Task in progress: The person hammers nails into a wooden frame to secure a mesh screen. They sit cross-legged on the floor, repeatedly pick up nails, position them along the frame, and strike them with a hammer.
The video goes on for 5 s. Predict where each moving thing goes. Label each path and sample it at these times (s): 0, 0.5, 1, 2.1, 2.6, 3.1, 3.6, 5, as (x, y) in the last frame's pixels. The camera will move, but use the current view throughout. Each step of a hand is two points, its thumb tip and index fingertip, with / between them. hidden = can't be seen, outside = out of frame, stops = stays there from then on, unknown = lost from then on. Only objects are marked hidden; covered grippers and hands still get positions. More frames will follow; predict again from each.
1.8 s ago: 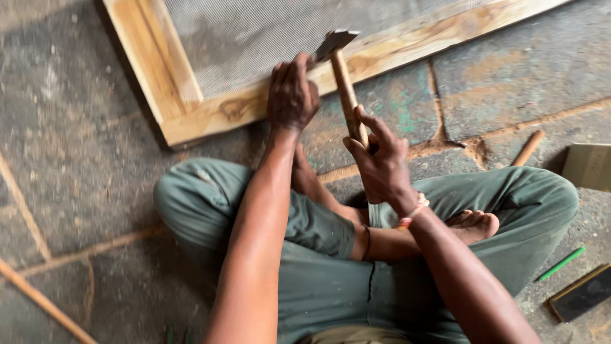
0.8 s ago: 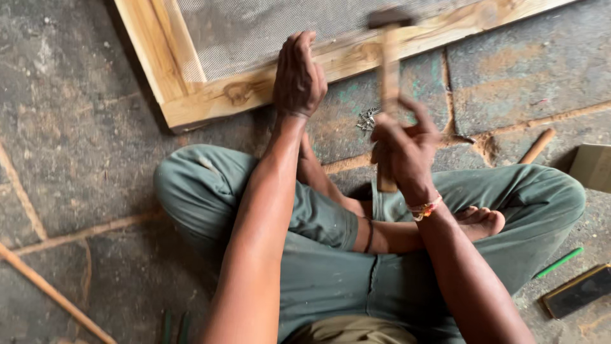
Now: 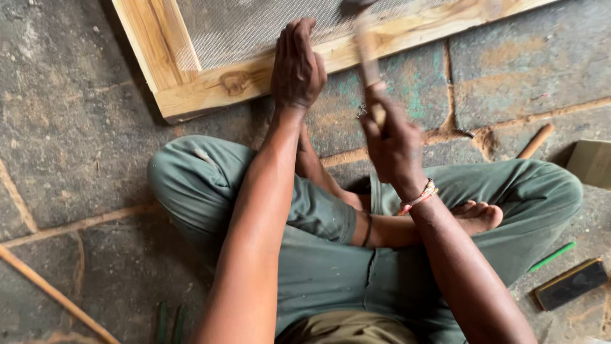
wooden-handled hammer: (369, 65) (375, 70) (380, 75) (461, 112) (394, 87) (382, 90) (375, 89) (329, 81)
small metal nail: hidden hidden hidden (364, 88) (290, 54) (290, 52) hidden (288, 53)
left hand: (305, 62)/(307, 33) (302, 61)/(304, 34) (303, 50)/(308, 28) (357, 85)/(357, 83) (287, 49)/(289, 48) (286, 48)/(288, 51) (283, 52)/(285, 51) (284, 49)/(276, 44)
right hand: (365, 122)/(376, 97) (372, 123)/(383, 105) (377, 129)/(390, 96) (445, 138)/(462, 115) (386, 140)/(405, 109) (378, 145)/(396, 112) (375, 146)/(392, 114) (341, 134)/(345, 104)

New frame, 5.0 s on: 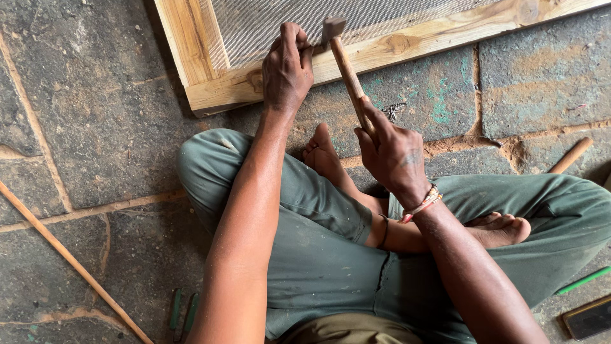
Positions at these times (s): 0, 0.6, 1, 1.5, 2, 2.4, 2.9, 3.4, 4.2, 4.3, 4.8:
wooden-handled hammer: (349, 76) (349, 72) (346, 66) (340, 82) (342, 79) (343, 72) (330, 69) (337, 96) (420, 95) (438, 93) (461, 91)
wooden frame with mesh screen: (332, 21) (332, 21) (332, 21) (332, 21) (332, 21) (332, 21) (332, 21) (367, 2) (421, 6) (423, 14) (423, 14)
left hand: (308, 43)/(300, 38) (307, 41)/(291, 26) (291, 43)/(278, 12) (295, 49)/(281, 16) (281, 31)/(266, 17) (276, 28)/(264, 18) (274, 22)/(265, 14) (239, 22)/(186, 22) (284, 29)/(254, 4) (309, 40)/(305, 24) (382, 133)/(378, 129)
right hand: (357, 131)/(364, 101) (357, 127)/(364, 96) (352, 125)/(360, 99) (346, 134)/(354, 108) (347, 134)/(355, 104) (345, 127)/(360, 94) (344, 128)/(346, 100) (349, 140)/(350, 118) (407, 139)/(428, 111) (419, 134)/(446, 105) (440, 124)/(467, 99)

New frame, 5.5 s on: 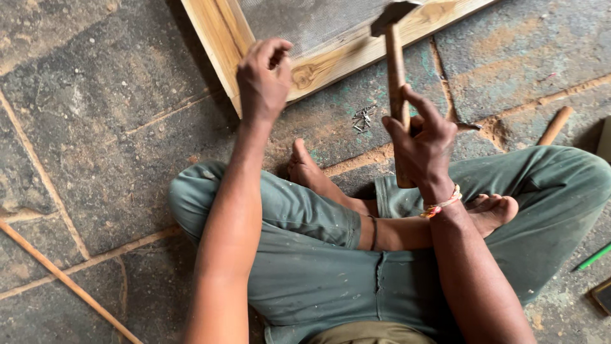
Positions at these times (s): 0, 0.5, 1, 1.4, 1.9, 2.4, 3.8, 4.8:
wooden-handled hammer: (396, 76) (346, 80) (343, 79) (342, 81) (340, 79) (350, 80) (339, 76) (331, 70)
small metal nail: hidden hidden (304, 51) (303, 51) (307, 51) (307, 55) (305, 58) (290, 61)
left hand: (286, 57)/(288, 49) (283, 49)/(286, 40) (298, 48)/(300, 38) (289, 53)/(299, 40) (302, 46)/(299, 33) (302, 47)/(300, 38) (300, 45)/(285, 29) (286, 52)/(274, 27)
right hand: (387, 120)/(406, 86) (360, 130)/(359, 101) (357, 129)/(356, 101) (357, 130)/(356, 101) (356, 131)/(354, 101) (361, 130)/(363, 103) (348, 125)/(353, 92) (341, 118)/(346, 89)

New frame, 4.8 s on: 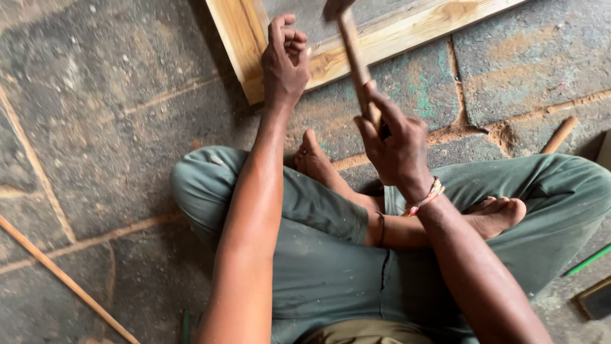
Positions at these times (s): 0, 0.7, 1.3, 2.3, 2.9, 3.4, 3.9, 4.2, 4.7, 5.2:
wooden-handled hammer: (356, 62) (353, 68) (355, 83) (333, 75) (384, 89) (416, 87) (425, 85) stops
left hand: (303, 39)/(294, 11) (301, 39)/(294, 20) (294, 30)/(281, 13) (282, 32)/(277, 16) (295, 33)/(291, 19) (300, 44)/(312, 22) (355, 101)/(358, 104) (357, 112)/(358, 118) (355, 120)/(358, 117) (350, 123)/(357, 117)
right hand: (361, 113)/(370, 84) (353, 122)/(362, 92) (358, 117)/(369, 85) (350, 125)/(348, 96) (381, 139)/(398, 106) (402, 125)/(427, 92) (411, 122)/(435, 91) stops

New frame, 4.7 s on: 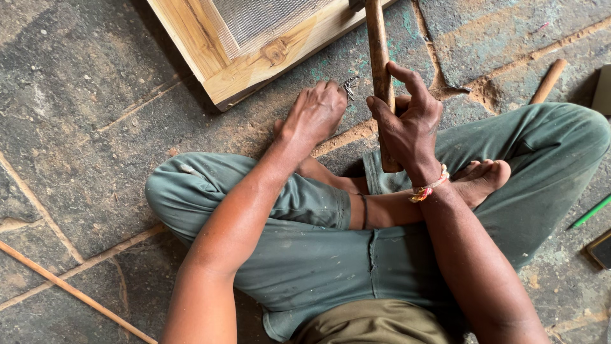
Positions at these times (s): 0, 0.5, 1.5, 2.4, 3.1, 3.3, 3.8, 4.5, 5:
wooden-handled hammer: (379, 57) (380, 57) (382, 58) (383, 59) (367, 60) (304, 61) (266, 79) (275, 79) (280, 74)
small metal nail: hidden hidden hidden hidden (215, 56) (207, 45) (218, 39) (236, 51) (237, 54)
left hand: (328, 103)/(331, 100) (324, 108)/(330, 101) (325, 112)/(330, 96) (332, 97)/(338, 103) (206, 53)/(206, 56) (200, 47)/(200, 36) (209, 35)/(211, 31) (229, 53)/(229, 51) (228, 59)/(228, 57)
right hand: (371, 101)/(391, 61) (371, 100)/(392, 63) (373, 100)/(394, 63) (374, 99)/(394, 61) (363, 105)/(376, 69) (325, 115)/(320, 83) (300, 126)/(291, 96) (301, 125)/(297, 93) (307, 121)/(301, 89)

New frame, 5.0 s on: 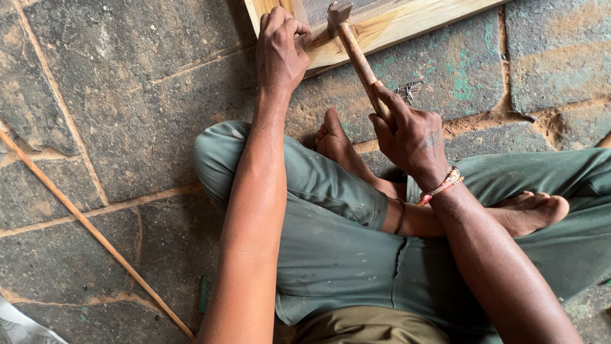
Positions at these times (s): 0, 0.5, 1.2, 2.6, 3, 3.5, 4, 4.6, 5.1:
wooden-handled hammer: (360, 63) (356, 62) (348, 60) (340, 53) (335, 55) (340, 50) (332, 48) (325, 57) (335, 48)
left hand: (299, 36)/(301, 35) (307, 31)/(304, 31) (304, 28)/(305, 29) outside (286, 2)/outside (301, 2)/outside outside outside outside
right hand: (373, 116)/(378, 84) (372, 117)/(371, 82) (364, 119)/(369, 85) (350, 111)/(358, 78) (348, 112)/(351, 84) (345, 113)/(351, 81) (341, 112)/(347, 75) (342, 115)/(348, 79) (346, 106)/(349, 75)

